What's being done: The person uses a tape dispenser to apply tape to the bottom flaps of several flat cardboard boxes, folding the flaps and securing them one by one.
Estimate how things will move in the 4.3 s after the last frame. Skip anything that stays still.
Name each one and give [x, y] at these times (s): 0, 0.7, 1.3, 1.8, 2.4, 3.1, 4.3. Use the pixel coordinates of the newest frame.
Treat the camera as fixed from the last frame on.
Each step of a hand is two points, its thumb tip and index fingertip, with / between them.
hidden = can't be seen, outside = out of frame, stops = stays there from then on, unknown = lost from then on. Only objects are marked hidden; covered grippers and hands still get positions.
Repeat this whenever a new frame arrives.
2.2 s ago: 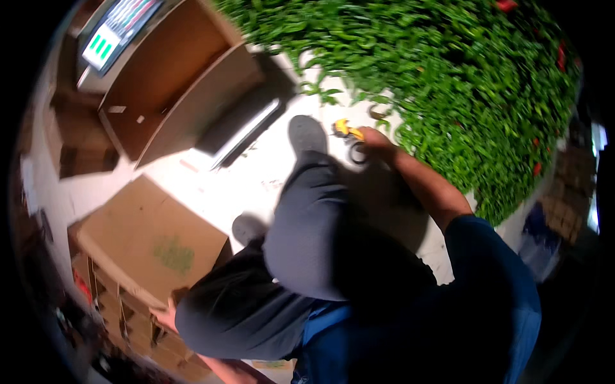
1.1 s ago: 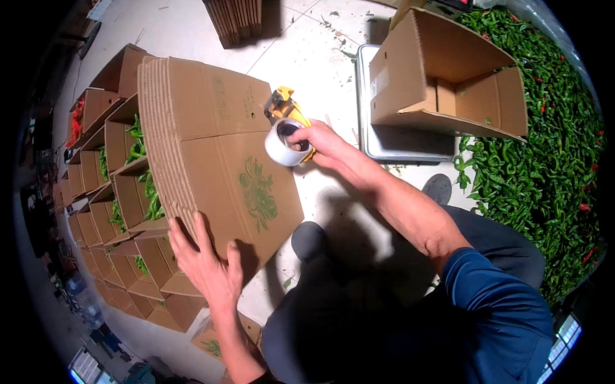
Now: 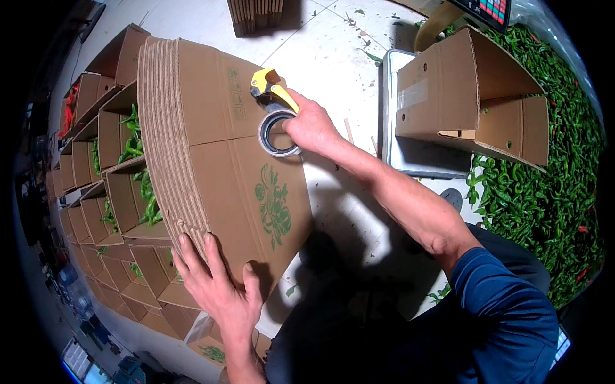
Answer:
yellow tape dispenser with tape roll: [276, 113] [275, 111] [301, 217] [288, 166] [348, 252] [469, 309] [285, 158]
flat cardboard box with green print: [240, 168] [240, 168] [240, 168] [240, 168] [259, 168] [390, 165] [368, 145]
flat cardboard box with green print: hidden hidden hidden hidden hidden [295, 217] [258, 196]
left hand: [242, 269]/[205, 236] [242, 265]/[209, 235] [239, 262]/[211, 233] [245, 259]/[217, 228] [254, 268]/[240, 232] [252, 262]/[224, 230] [236, 250]/[208, 215]
right hand: [290, 122]/[286, 91] [281, 113]/[272, 103] [314, 220]/[302, 201] [301, 157]/[297, 151] [353, 227]/[320, 215] [469, 268]/[431, 262] [307, 166]/[283, 148]

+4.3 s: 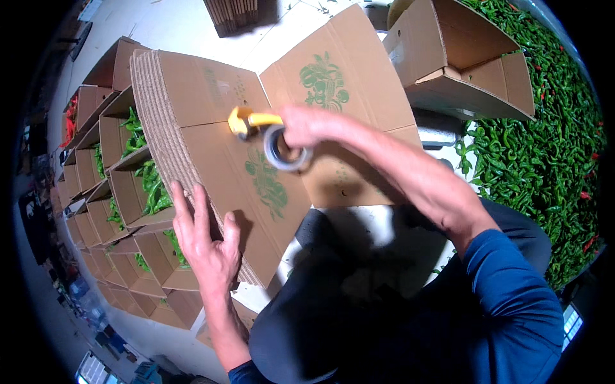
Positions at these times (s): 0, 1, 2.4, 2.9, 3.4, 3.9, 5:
yellow tape dispenser with tape roll: [269, 136] [328, 203] [244, 97] [286, 179] [259, 133] [324, 182] [269, 86]
flat cardboard box with green print: [231, 154] [260, 156] [357, 113] [357, 113] [357, 113] [357, 113] hidden
flat cardboard box with green print: hidden hidden [232, 150] [228, 154] [235, 155] [252, 141] [346, 109]
left hand: [225, 218]/[197, 186] [237, 209]/[213, 170] [217, 211]/[198, 180] [217, 209]/[198, 179] [217, 210]/[202, 178] [249, 201]/[208, 171] [217, 204]/[191, 172]
right hand: [290, 141]/[268, 128] [345, 183]/[315, 185] [257, 100]/[252, 81] [306, 179]/[281, 160] [265, 114]/[262, 117] [343, 175]/[316, 173] [278, 96]/[275, 84]

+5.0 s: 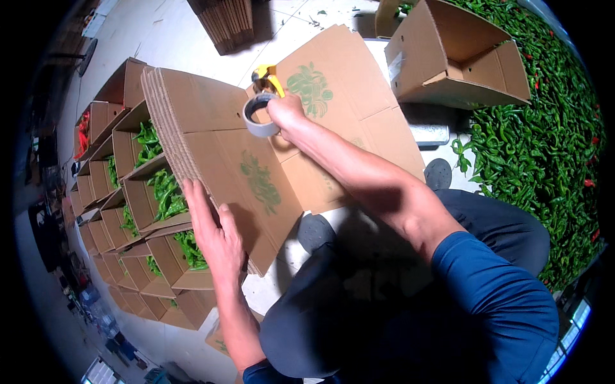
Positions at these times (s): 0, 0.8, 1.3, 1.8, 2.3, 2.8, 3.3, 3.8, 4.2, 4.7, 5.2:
yellow tape dispenser with tape roll: [264, 102] [256, 138] [264, 151] [293, 129] [232, 63] [246, 72] [276, 91] [299, 225] [284, 146] [243, 101] [237, 111]
flat cardboard box with green print: [231, 158] [227, 160] [227, 163] [233, 157] [229, 156] [232, 157] [248, 157] [229, 106] [331, 117] stops
flat cardboard box with green print: hidden hidden hidden hidden hidden hidden hidden [209, 150] [223, 156] [221, 152] [223, 151]
left hand: [218, 208]/[195, 180] [217, 215]/[195, 183] [213, 208]/[193, 179] [214, 208]/[197, 178] [219, 213]/[199, 186] [220, 211]/[201, 182] [239, 203]/[209, 176] [223, 205]/[201, 179] [217, 207]/[192, 177] [222, 211]/[198, 180] [223, 210]/[197, 179]
right hand: [273, 110]/[269, 99] [274, 142]/[260, 138] [267, 139]/[264, 140] [304, 139]/[287, 132] [227, 63]/[217, 65] [240, 76]/[229, 75] [244, 115]/[224, 117] [294, 253]/[273, 232] [291, 166]/[288, 153] [250, 107]/[244, 99] [248, 113]/[240, 98]

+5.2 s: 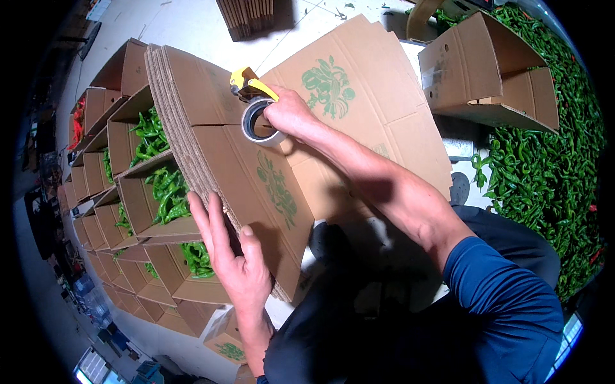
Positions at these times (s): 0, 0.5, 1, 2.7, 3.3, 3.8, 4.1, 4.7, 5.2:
yellow tape dispenser with tape roll: [256, 106] [255, 106] [256, 98] [330, 224] [321, 186] [344, 145] [266, 96] [249, 106] [286, 166]
flat cardboard box with green print: [245, 158] [246, 158] [244, 157] [258, 156] [251, 133] [357, 124] stops
flat cardboard box with green print: hidden hidden hidden hidden hidden [238, 173] [236, 162] [234, 162] [241, 161]
left hand: [243, 230]/[212, 192] [243, 231]/[213, 193] [239, 231]/[196, 199] [235, 223]/[205, 193] [262, 206]/[230, 181] [241, 214]/[212, 185] [247, 217]/[219, 190] [251, 222]/[196, 190] [245, 224]/[190, 193]
right hand: [269, 109]/[260, 91] [271, 111]/[257, 94] [269, 102]/[251, 89] [323, 207]/[313, 211] [332, 228]/[300, 206] [340, 170]/[334, 154] [269, 103]/[269, 99] [261, 110]/[253, 104] [303, 163]/[279, 156]

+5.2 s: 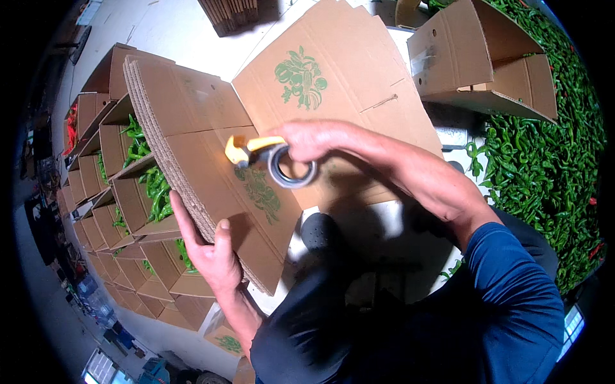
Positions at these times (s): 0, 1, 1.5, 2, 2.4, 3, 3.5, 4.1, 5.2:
yellow tape dispenser with tape roll: [271, 159] [285, 191] [286, 154] [332, 180] [325, 77] [245, 141] [307, 143] [246, 86] [262, 166]
flat cardboard box with green print: [219, 158] [214, 163] [227, 153] [220, 160] [239, 162] [250, 180] [337, 114] stops
flat cardboard box with green print: hidden hidden hidden hidden hidden [192, 118] [223, 147] [210, 155] [202, 165]
left hand: [227, 219]/[175, 192] [223, 220]/[171, 195] [229, 215]/[177, 185] [208, 214]/[183, 191] [232, 207]/[189, 183] [238, 199]/[203, 173] [200, 216]/[180, 186] [189, 224]/[172, 195] [183, 227]/[165, 200]
right hand: [288, 155]/[265, 149] [301, 192]/[284, 173] [289, 151]/[285, 150] [326, 168]/[317, 168] [330, 102]/[313, 87] [247, 164]/[226, 160] [301, 167]/[284, 158] [250, 94]/[251, 88] [274, 157]/[264, 151]

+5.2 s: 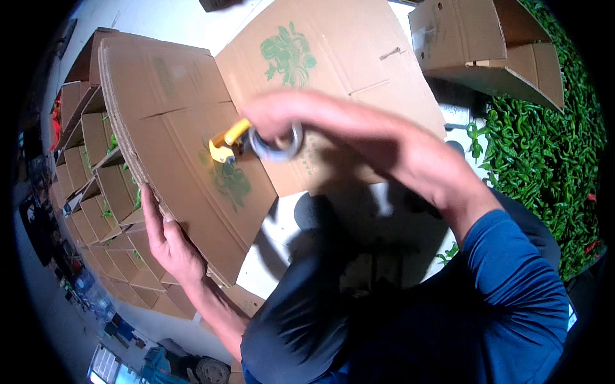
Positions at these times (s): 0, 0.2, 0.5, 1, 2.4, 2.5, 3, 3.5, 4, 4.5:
yellow tape dispenser with tape roll: [253, 141] [235, 127] [236, 145] [323, 153] [208, 98] [217, 104] [256, 156] [262, 181] [309, 165] [201, 127]
flat cardboard box with green print: [187, 142] [189, 137] [186, 144] [212, 130] [329, 88] stops
flat cardboard box with green print: hidden hidden hidden [127, 111] [177, 155] [178, 154] [178, 158] [178, 158] [183, 159] [171, 136]
left hand: [167, 212]/[147, 183] [165, 214]/[146, 186] [169, 212]/[150, 183] [209, 198]/[156, 170] [183, 209]/[146, 175] [182, 208]/[145, 174] [175, 208]/[137, 176] [176, 208]/[138, 178] [157, 203]/[144, 171] [212, 180]/[171, 150]
right hand: [266, 131]/[255, 126] [247, 106]/[242, 107] [235, 140]/[225, 138] [336, 162]/[313, 154] [222, 93]/[216, 78] [230, 108]/[218, 93] [265, 149]/[251, 150] [250, 159]/[244, 161] [320, 165]/[299, 160] [178, 134]/[166, 138]

